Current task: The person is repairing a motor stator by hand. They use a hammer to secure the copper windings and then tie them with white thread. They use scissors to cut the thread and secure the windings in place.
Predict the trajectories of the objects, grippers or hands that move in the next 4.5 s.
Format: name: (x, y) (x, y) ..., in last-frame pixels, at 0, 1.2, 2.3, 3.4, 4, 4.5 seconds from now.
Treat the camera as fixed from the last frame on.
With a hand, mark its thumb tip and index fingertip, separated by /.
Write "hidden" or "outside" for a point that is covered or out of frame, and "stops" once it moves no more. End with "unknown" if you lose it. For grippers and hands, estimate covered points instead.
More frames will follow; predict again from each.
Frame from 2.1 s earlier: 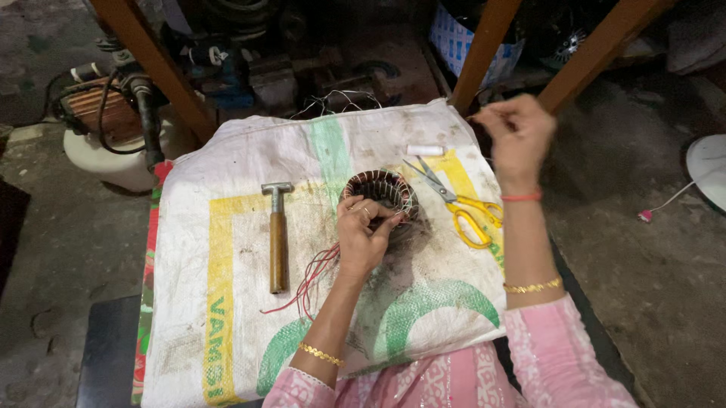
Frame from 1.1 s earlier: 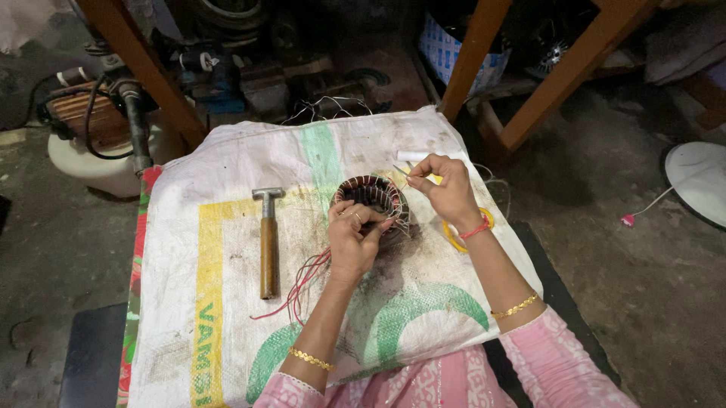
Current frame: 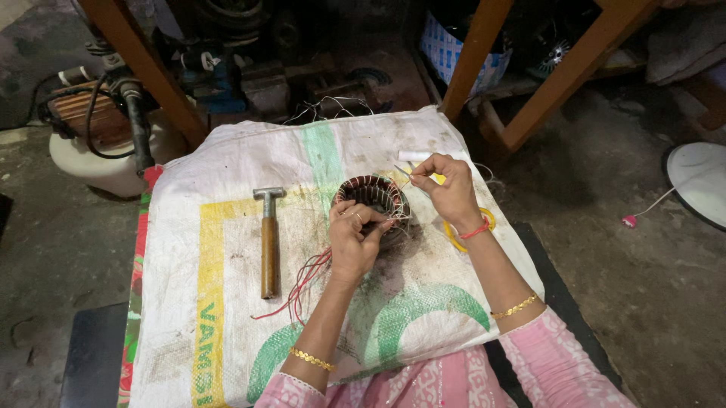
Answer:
white lacing thread: (404, 215) (406, 215) (407, 218) (407, 237) (416, 244) (426, 226)
right hand: (413, 179)/(417, 178) (419, 188)/(423, 186) (420, 191)/(425, 189) (433, 243)/(432, 239) (440, 282)/(437, 287) (487, 243)/(484, 235)

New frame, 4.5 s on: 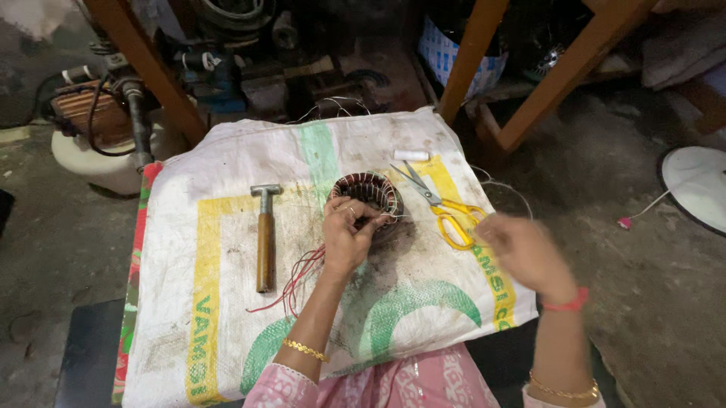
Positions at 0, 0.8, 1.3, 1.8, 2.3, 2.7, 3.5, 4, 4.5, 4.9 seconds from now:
white lacing thread: (420, 220) (384, 220) (386, 235) (390, 215) (391, 213) (395, 214) (391, 207) (393, 218) stops
right hand: (479, 236)/(477, 229) (388, 223)/(389, 222) (385, 269)/(389, 264) (397, 224)/(401, 208) (399, 217)/(402, 206) (406, 219)/(409, 219) (406, 169)/(405, 181) (426, 195)/(418, 205) (419, 201)/(413, 212) (419, 189)/(414, 199)

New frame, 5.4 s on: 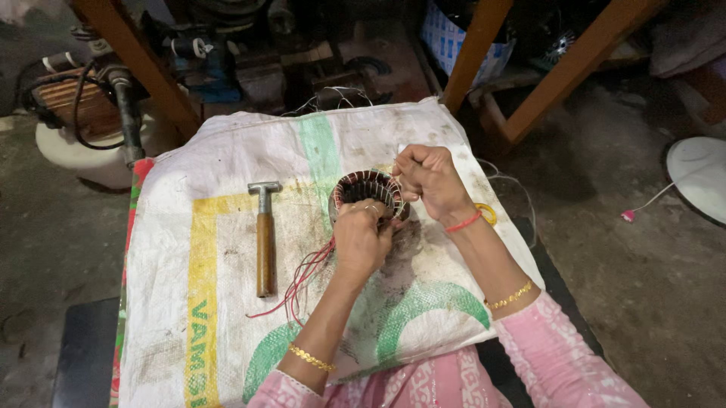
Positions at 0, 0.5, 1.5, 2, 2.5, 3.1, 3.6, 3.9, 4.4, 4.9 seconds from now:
white lacing thread: (396, 202) (385, 187) (387, 167) (397, 205) (409, 204) (395, 217) (391, 202) stops
left hand: (390, 224)/(387, 217) (393, 210)/(391, 207) (388, 206)/(393, 205) (388, 203)/(390, 202) (387, 198)/(385, 197) (391, 195)/(391, 203) (386, 192)/(392, 197) (393, 190)/(395, 198) (395, 190)/(389, 198) (396, 190)/(389, 198)
right hand: (398, 158)/(398, 174) (383, 164)/(383, 177) (378, 139)/(383, 152) (387, 134)/(388, 144) (427, 164)/(430, 161) (399, 227)/(404, 222) (401, 209)/(406, 208) (406, 204)/(406, 201) (399, 202)/(402, 200) (398, 206)/(403, 197)

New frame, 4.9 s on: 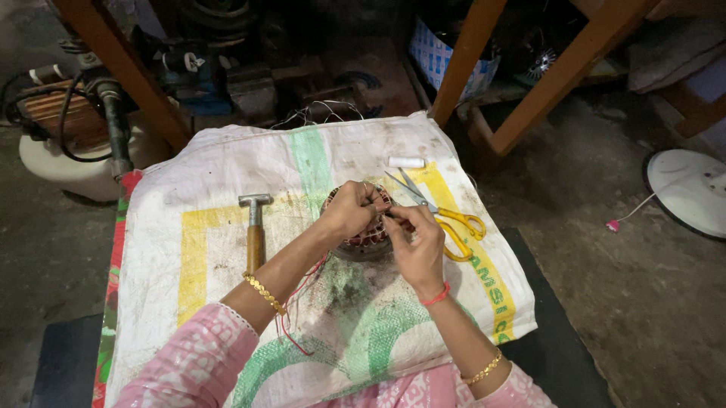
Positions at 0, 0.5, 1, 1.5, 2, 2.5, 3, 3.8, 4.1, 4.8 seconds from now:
white lacing thread: (385, 213) (381, 214) (389, 199) (385, 221) (386, 220) (391, 220) (388, 209) (388, 223) stops
left hand: (387, 205)/(380, 212) (385, 203)/(382, 210) (392, 184)/(391, 192) (375, 235)/(381, 225) (375, 230)/(375, 225) (385, 229)/(381, 229) (387, 230)/(384, 221) (384, 224)/(380, 224) stops
right hand: (389, 221)/(393, 212) (382, 222)/(386, 221) (388, 219)/(395, 224) (389, 218)/(394, 223) (391, 217)/(396, 225) (393, 216)/(397, 226) (390, 214)/(396, 218) (388, 234)/(396, 225) stops

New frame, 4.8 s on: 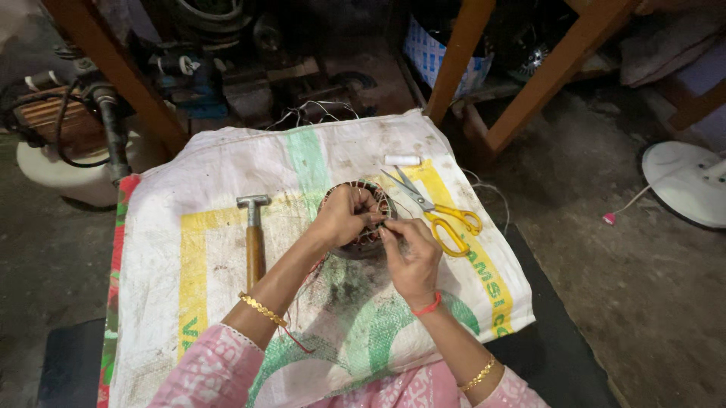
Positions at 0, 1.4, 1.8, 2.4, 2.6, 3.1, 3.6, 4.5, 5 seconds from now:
left hand: (377, 217)/(372, 221) (377, 216)/(374, 216) (381, 216)/(376, 219) (383, 214)/(377, 216) (382, 214)/(378, 216) (384, 215)/(378, 218) (383, 214)/(375, 216) (387, 207)/(375, 208) (382, 205)/(377, 208)
right hand: (387, 233)/(390, 225) (382, 224)/(387, 222) (389, 224)/(396, 224) (371, 240)/(390, 230) (379, 233)/(390, 225) (392, 222)/(397, 227) (401, 235)/(403, 242) (389, 227)/(396, 234) (399, 224)/(401, 233)

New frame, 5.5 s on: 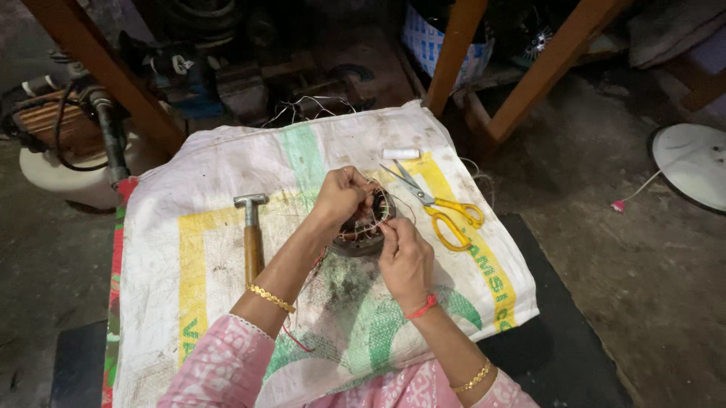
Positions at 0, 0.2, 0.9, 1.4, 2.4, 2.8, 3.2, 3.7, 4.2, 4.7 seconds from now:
white lacing thread: (375, 213) (377, 216) (331, 193) (320, 215) (377, 223) (377, 225) (380, 226) (380, 219) (381, 212) (394, 205)
left hand: (375, 184)/(366, 189) (373, 184)/(366, 187) (270, 129)/(276, 126) (240, 207)/(218, 199) (363, 220)/(362, 218) (356, 222)/(358, 217) (374, 211)/(367, 216) (372, 219)/(377, 213) (378, 222)/(382, 222) (380, 219)/(371, 226)
right hand: (388, 226)/(390, 224) (381, 232)/(385, 236) (379, 233)/(387, 243) (381, 231)/(388, 241) (382, 231)/(393, 240) (382, 235)/(395, 241) (381, 245)/(386, 248) (380, 226)/(387, 242) (383, 203)/(394, 219) (411, 183)/(411, 193)

